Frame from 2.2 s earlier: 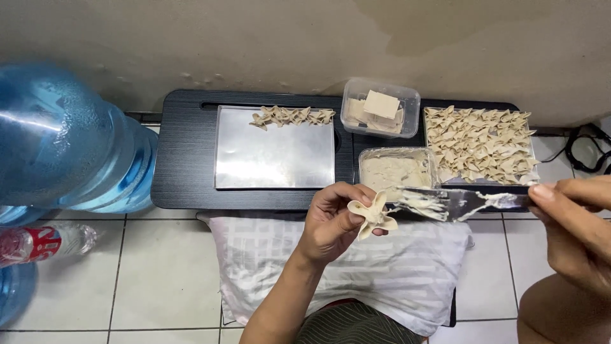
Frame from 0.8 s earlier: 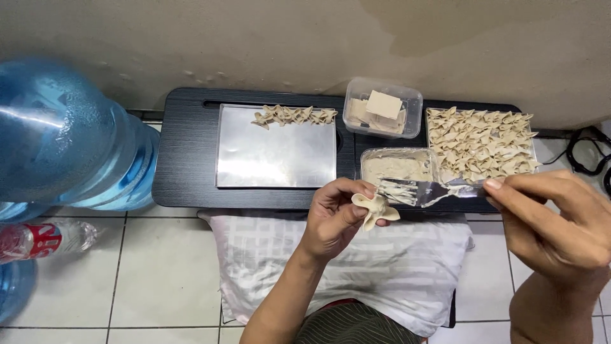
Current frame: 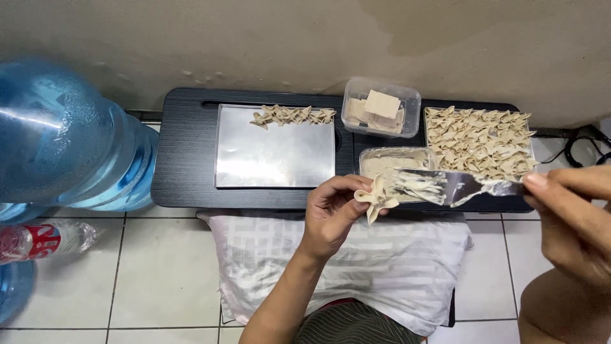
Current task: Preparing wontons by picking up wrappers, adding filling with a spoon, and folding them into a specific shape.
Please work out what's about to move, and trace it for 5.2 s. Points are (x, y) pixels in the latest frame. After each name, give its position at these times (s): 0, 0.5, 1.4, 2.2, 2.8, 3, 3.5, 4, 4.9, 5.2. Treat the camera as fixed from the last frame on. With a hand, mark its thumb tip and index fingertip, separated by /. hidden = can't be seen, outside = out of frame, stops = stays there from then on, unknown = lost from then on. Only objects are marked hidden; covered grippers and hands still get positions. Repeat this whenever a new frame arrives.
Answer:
metal fork: (504, 187) (460, 198) (431, 217) (442, 224) (443, 219) (446, 225) (444, 230) (455, 233) (473, 234) (503, 211)
flower-shaped folded wonton: (377, 198) (367, 189) (354, 184) (359, 187) (360, 185) (359, 187) (355, 190) (355, 190) (360, 199) (359, 205)
left hand: (366, 207)/(366, 192) (360, 199)/(357, 186) (352, 194)/(345, 185) (356, 196)/(348, 189) (357, 195)/(352, 185) (355, 196)/(349, 186) (352, 199)/(343, 187) (352, 201)/(343, 187) (349, 206)/(347, 192) (350, 212)/(351, 194)
right hand: (534, 191)/(530, 186) (486, 200)/(483, 195) (447, 227)/(446, 213) (457, 242)/(465, 230) (470, 232)/(461, 223) (474, 236)/(467, 232) (472, 238)/(465, 235) (480, 241)/(476, 238) (491, 239)/(498, 234) (516, 219)/(527, 214)

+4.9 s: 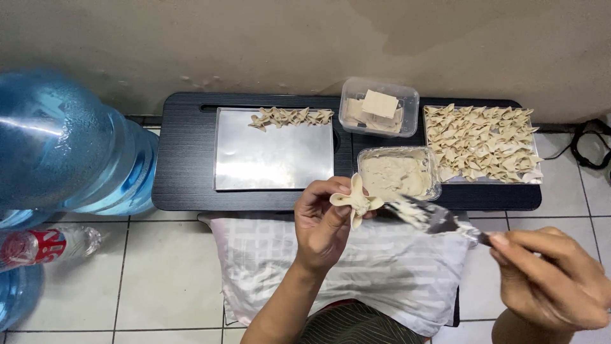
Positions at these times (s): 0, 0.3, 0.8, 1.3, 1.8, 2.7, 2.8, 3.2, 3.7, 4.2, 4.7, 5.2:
metal fork: (475, 234) (508, 210) (441, 192) (440, 193) stops
flower-shaped folded wonton: (357, 201) (357, 206) (367, 205) (375, 205) (380, 200) (367, 199) (366, 200) (361, 202) (348, 198) (310, 172) (245, 123) (240, 120)
left hand: (347, 207)/(345, 193) (348, 213)/(348, 195) (356, 211)/(357, 195) (362, 212)/(365, 194) (368, 204)/(366, 194) (361, 201)/(359, 193) (363, 202)/(359, 193) (359, 206)/(355, 198) (342, 198)/(343, 192) (291, 171)/(298, 156) (250, 172)/(255, 167) (241, 178)/(247, 173)
right hand: (494, 239)/(501, 234) (522, 218)/(533, 213) (450, 197)/(447, 188) (444, 188)/(449, 175) (380, 211)/(393, 183) (370, 202)/(373, 191) (371, 203)/(372, 192) (365, 204)/(366, 195) (368, 180)/(353, 168) (322, 163)/(319, 162) (250, 116)/(249, 117) (249, 114)/(249, 114)

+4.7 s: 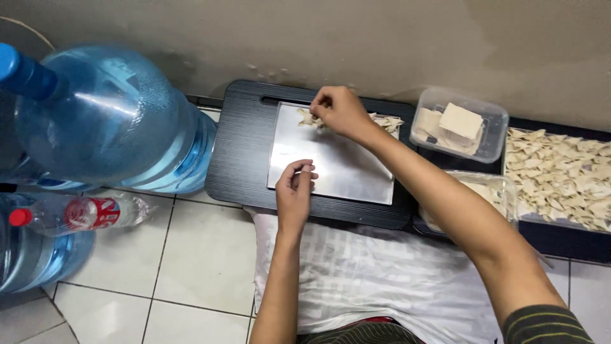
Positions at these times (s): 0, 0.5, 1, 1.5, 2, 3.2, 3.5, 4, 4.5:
square wonton wrapper: (461, 120) (461, 120) (461, 120) (461, 120) (463, 130) (506, 129) (480, 158) (431, 213) (422, 203)
left hand: (307, 168)/(312, 163) (296, 173)/(301, 168) (301, 176)/(306, 171) (323, 175)/(331, 171) (383, 180)/(391, 177) (397, 184)/(404, 181) (434, 195)/(450, 190) (432, 205)/(444, 220) (422, 196)/(428, 208)
right hand: (315, 109)/(313, 111) (311, 106)/(311, 106) (318, 106)/(318, 106) (388, 108)/(391, 103) (467, 150)/(468, 131) (493, 119)/(495, 118) (482, 181)/(479, 178) (500, 244)/(509, 233) (501, 252)/(498, 239)

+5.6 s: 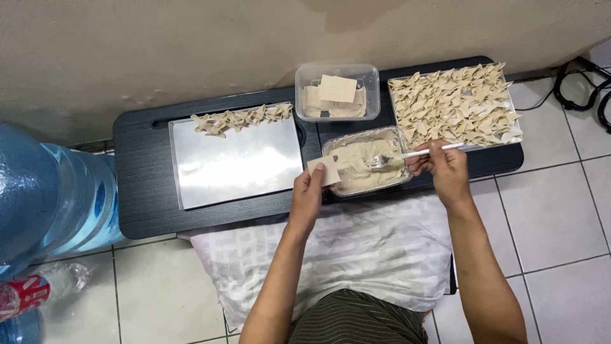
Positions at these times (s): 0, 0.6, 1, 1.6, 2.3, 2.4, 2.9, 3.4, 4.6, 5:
metal fork: (416, 154) (428, 147) (447, 143) (423, 162) (423, 176) (423, 176) (421, 174) (417, 191) (416, 198) (416, 197)
square wonton wrapper: (324, 171) (334, 172) (346, 169) (352, 176) (350, 180) (350, 180) (340, 176) (340, 175) (336, 176) (337, 183)
left hand: (322, 163)/(339, 169) (333, 171)/(339, 187) (338, 169)/(350, 182) (336, 172)/(360, 184) (334, 178)/(354, 191) (333, 177)/(353, 192) (329, 183)/(351, 190) (338, 186)/(354, 190) (336, 189)/(345, 186) (328, 184)/(343, 190)
right hand: (435, 141)/(417, 150) (457, 136)/(437, 141) (482, 132)/(461, 137) (455, 155)/(433, 155) (451, 175)/(433, 170) (451, 175)/(434, 170) (455, 177)/(441, 168) (443, 200)/(433, 187) (435, 213)/(430, 197) (438, 214)/(432, 199)

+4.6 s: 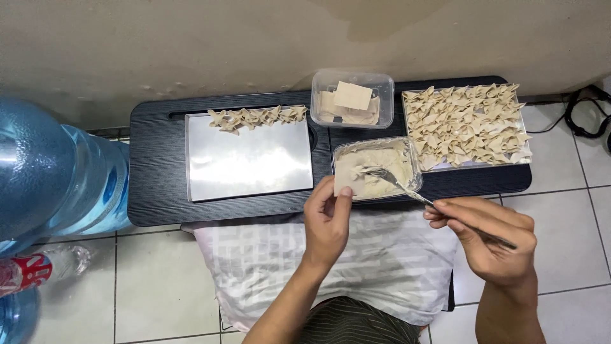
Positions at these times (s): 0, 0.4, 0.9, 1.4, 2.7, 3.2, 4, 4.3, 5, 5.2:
metal fork: (431, 204) (430, 203) (434, 205) (436, 204) (435, 208) (432, 206) (440, 199) (444, 209) (436, 211) (437, 207)
square wonton wrapper: (350, 178) (351, 185) (348, 183) (357, 186) (365, 183) (359, 179) (356, 184) (356, 186) (364, 180) (365, 179)
left hand: (349, 190)/(358, 189) (341, 185)/(356, 193) (339, 189)/(348, 216) (343, 191)/(345, 212) (351, 191)/(363, 189) (346, 189)/(366, 189) (344, 187)/(352, 210) (346, 190)/(356, 211) (357, 188)/(369, 196) (354, 184)/(370, 192)
right hand: (446, 221)/(443, 205) (450, 223)/(443, 207) (453, 219)/(447, 203) (462, 216)/(452, 206) (456, 227)/(449, 215) (449, 223)/(440, 214) (469, 206)/(458, 199) (461, 220)/(457, 206) (451, 232)/(447, 221) (455, 225)/(447, 214)

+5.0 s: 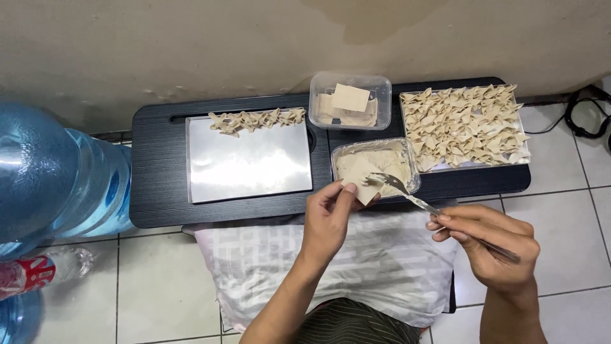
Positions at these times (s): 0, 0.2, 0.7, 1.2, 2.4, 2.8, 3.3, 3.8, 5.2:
metal fork: (433, 211) (434, 207) (440, 202) (439, 201) (447, 206) (445, 207) (436, 219) (436, 214) (439, 209)
left hand: (354, 189)/(366, 197) (352, 184)/(368, 192) (345, 187)/(366, 183) (347, 184)/(365, 189) (358, 189)/(374, 201) (358, 195)/(366, 218) (353, 201)/(364, 210) (343, 188)/(361, 198) (349, 188)/(366, 186)
right hand: (449, 231)/(444, 220) (452, 225)/(445, 214) (466, 221)/(455, 202) (468, 219)/(457, 203) (462, 218)/(464, 206) (464, 223)/(460, 212) (448, 239)/(449, 231) (457, 229)/(452, 214) (456, 231)/(455, 221)

